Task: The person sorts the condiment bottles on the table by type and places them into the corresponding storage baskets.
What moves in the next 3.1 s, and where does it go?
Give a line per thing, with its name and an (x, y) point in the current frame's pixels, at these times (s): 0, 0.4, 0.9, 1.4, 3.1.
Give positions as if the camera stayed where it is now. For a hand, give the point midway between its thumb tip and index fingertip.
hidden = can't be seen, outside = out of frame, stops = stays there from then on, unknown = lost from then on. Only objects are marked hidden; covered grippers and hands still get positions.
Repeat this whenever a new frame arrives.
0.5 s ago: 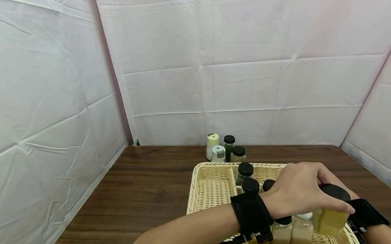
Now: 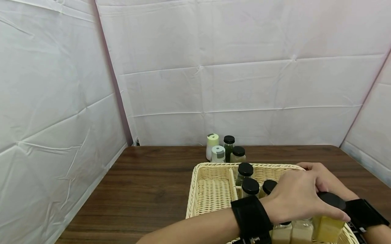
black-lidded jar of yellow powder: (329, 219) (328, 224) (328, 226) (327, 228) (327, 231)
left hand: (326, 206) (330, 211) (330, 215) (330, 218) (317, 200)

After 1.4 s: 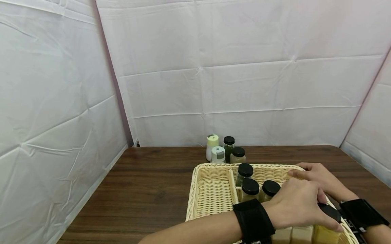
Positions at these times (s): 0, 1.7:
left hand: (330, 218) (317, 200)

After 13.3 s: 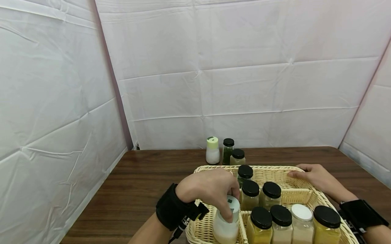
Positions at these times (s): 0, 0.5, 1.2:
left hand: (232, 208) (233, 209) (238, 197)

